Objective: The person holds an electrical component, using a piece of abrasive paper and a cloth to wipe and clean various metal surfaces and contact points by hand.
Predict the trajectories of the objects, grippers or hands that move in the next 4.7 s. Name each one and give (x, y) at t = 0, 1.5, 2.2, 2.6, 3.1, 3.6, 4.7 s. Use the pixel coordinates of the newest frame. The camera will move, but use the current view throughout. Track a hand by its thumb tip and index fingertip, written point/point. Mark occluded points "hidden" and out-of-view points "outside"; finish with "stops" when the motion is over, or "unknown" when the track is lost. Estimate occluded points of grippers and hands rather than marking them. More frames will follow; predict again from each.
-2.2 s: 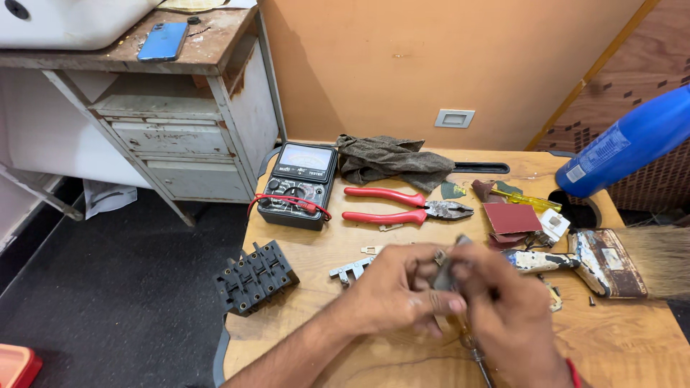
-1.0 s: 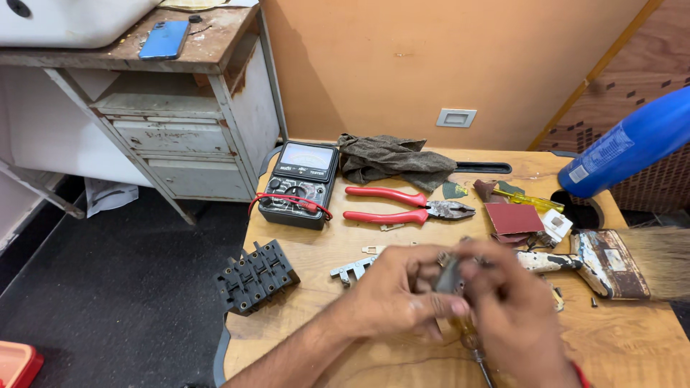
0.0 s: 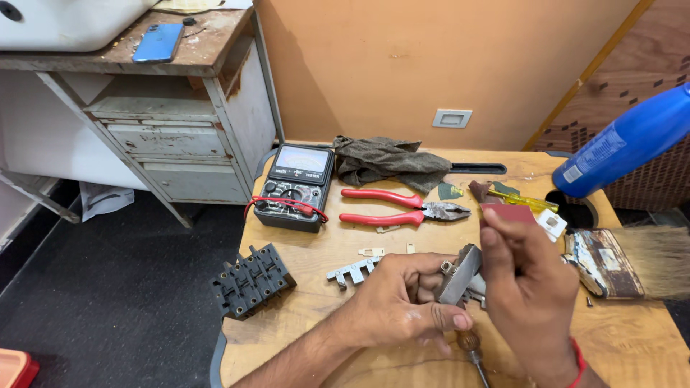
small folded red sandpaper piece: (486, 219) (462, 276) (473, 256) (479, 246) (467, 268) (454, 289) (477, 248)
left hand: (466, 319)/(478, 284) (462, 339)/(478, 273) (465, 335)/(472, 288) (471, 350)/(473, 293) (466, 331)/(475, 255) (459, 322)/(470, 269) (465, 339)/(471, 289)
right hand: (487, 245)/(489, 228) (476, 286)/(472, 256) (481, 271)/(481, 243) (489, 263)/(490, 233) (477, 279)/(480, 255) (469, 292)/(473, 270) (483, 264)/(489, 241)

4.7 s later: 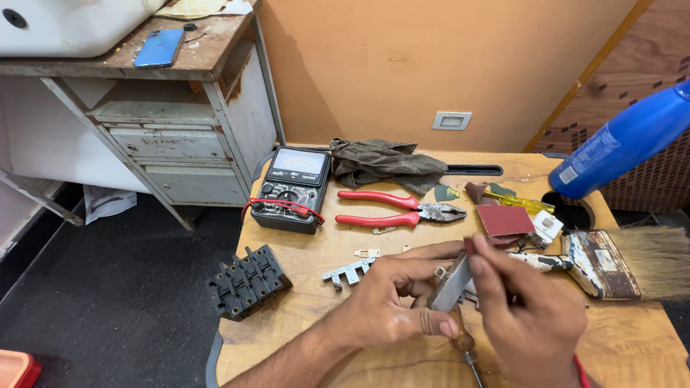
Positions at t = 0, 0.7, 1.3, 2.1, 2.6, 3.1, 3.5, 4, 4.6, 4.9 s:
small folded red sandpaper piece: (470, 248) (447, 293) (454, 285) (478, 254) (478, 241) (456, 267) (461, 261) (465, 248) (480, 240) (481, 241)
left hand: (456, 337)/(463, 289) (448, 331)/(467, 276) (448, 332)/(467, 266) (451, 333)/(472, 284) (451, 337)/(471, 291) (449, 320)/(465, 288) (445, 321)/(463, 283) (442, 311)/(464, 269) (451, 330)/(468, 281) (455, 326)/(465, 291)
right hand: (476, 264)/(482, 241) (464, 296)/(466, 275) (468, 288)/(472, 265) (484, 267)/(487, 248) (481, 269)/(483, 248) (469, 285)/(466, 260) (467, 273)/(466, 247) (469, 269)/(468, 245) (478, 269)/(478, 253) (480, 265)/(481, 251)

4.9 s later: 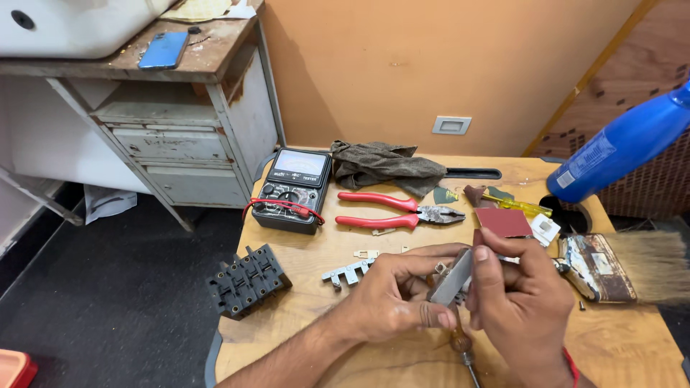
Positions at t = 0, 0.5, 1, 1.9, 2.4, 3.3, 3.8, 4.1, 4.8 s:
grey metal contactor core: (452, 278) (443, 279) (447, 262) (441, 271) (447, 264) (443, 261) (439, 269) (440, 258) (435, 240)
small folded red sandpaper piece: (478, 239) (457, 247) (433, 278) (458, 242) (445, 280) (448, 260) (453, 245) (454, 229) (429, 251)
left hand: (452, 321)/(462, 288) (447, 312)/(462, 278) (440, 304)/(456, 262) (441, 302)/(459, 260) (442, 304)/(460, 251) (441, 297)/(455, 251) (444, 299)/(453, 251) (443, 289)/(450, 243) (434, 264)/(443, 235)
right hand: (477, 263)/(478, 249) (462, 272)/(462, 252) (444, 286)/(443, 266) (462, 268)/(458, 253) (455, 284)/(456, 269) (454, 269)/(453, 253) (457, 255)/(455, 239) (457, 240)/(452, 226) (446, 254)/(438, 243)

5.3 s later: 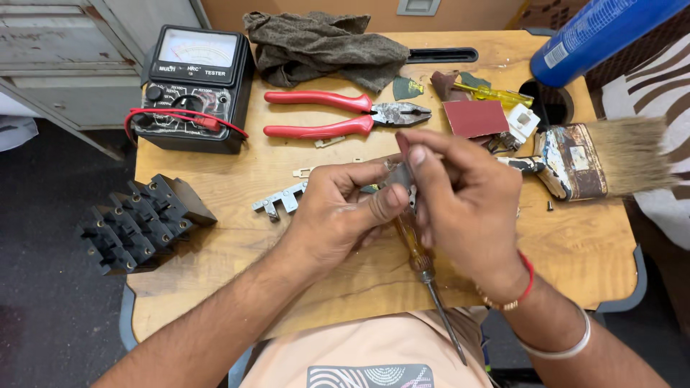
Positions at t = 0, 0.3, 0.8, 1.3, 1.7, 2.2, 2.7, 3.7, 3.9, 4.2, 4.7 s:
grey metal contactor core: (399, 179) (405, 187) (407, 189) (413, 186) (413, 193) (409, 202) (422, 196) (406, 218) (414, 191) (408, 192) (400, 188)
small folded red sandpaper piece: (403, 144) (412, 149) (414, 177) (419, 193) (451, 146) (420, 185) (395, 220) (411, 177) (390, 208) (411, 195) (425, 176)
left hand: (399, 193)/(416, 175) (408, 209)/(423, 167) (406, 228)/(423, 179) (397, 240)/(422, 165) (400, 246)/(423, 181) (401, 246)/(426, 189) (402, 249)/(425, 184) (403, 244)/(418, 222) (388, 228)/(419, 199) (381, 229)/(417, 184) (385, 218)/(417, 180)
right hand: (414, 160)/(400, 142) (424, 163)/(412, 141) (431, 193)/(423, 165) (432, 191)/(435, 171) (451, 172)/(452, 162) (426, 200)/(423, 179) (414, 217)/(408, 191) (426, 190)/(419, 165) (413, 222)/(411, 191) (428, 199)/(426, 173) (434, 187)/(431, 162)

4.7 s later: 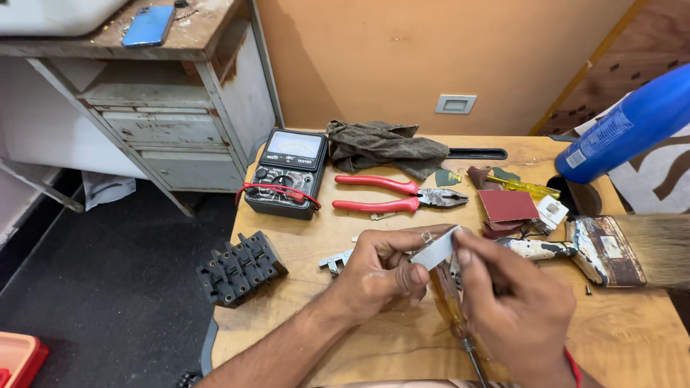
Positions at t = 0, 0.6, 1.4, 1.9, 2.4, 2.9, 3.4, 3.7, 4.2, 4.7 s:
grey metal contactor core: (437, 249) (439, 254) (419, 285) (441, 262) (431, 239) (438, 259) (437, 260) (440, 273) (446, 262) (442, 263)
small folded red sandpaper piece: (457, 240) (467, 238) (441, 250) (474, 257) (482, 231) (456, 234) (446, 254) (461, 252) (458, 256) (454, 256)
left hand: (426, 273)/(450, 243) (404, 258)/(452, 268) (412, 222)/(439, 299) (399, 214)/(432, 273) (437, 260)/(435, 221) (447, 274)/(437, 247) (439, 277)/(436, 254) (448, 288)/(444, 262) (443, 281)/(440, 257) (442, 279)/(436, 257)
right hand: (465, 251)/(462, 229) (479, 254)/(479, 228) (442, 269)/(428, 259) (467, 246)/(457, 249) (484, 240)/(472, 225) (460, 238)/(464, 229) (454, 260)/(456, 248) (462, 259)/(467, 248) (462, 255)/(466, 247) (456, 257)/(462, 249)

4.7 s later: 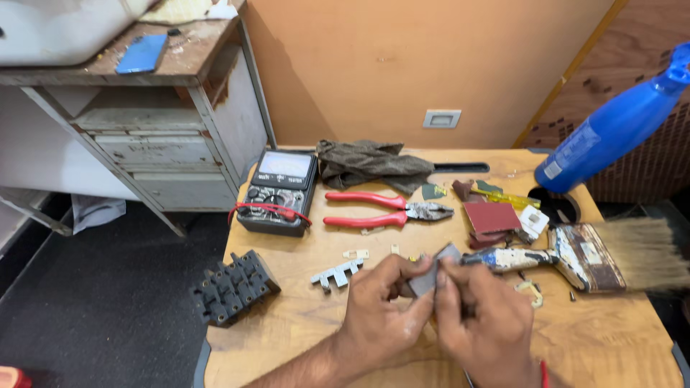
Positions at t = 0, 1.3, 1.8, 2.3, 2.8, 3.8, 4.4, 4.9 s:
grey metal contactor core: (431, 273) (433, 266) (433, 264) (423, 257) (419, 266) (415, 277) (446, 268) (448, 262)
small folded red sandpaper piece: (442, 266) (438, 270) (436, 268) (499, 231) (485, 252) (433, 252) hidden hidden
left hand: (433, 289)/(426, 267) (427, 283)/(425, 264) (428, 282)/(426, 262) (428, 278)/(416, 228) (435, 287)/(418, 247) (391, 240)/(439, 258) (440, 240)/(480, 232) (438, 240)/(477, 223)
right hand: (445, 267)/(449, 259) (439, 272)/(448, 266) (442, 267)/(450, 265) (519, 229)/(481, 223) (505, 243)/(481, 234) (438, 259)/(440, 247) (464, 251)/(469, 242) (463, 251)/(472, 247)

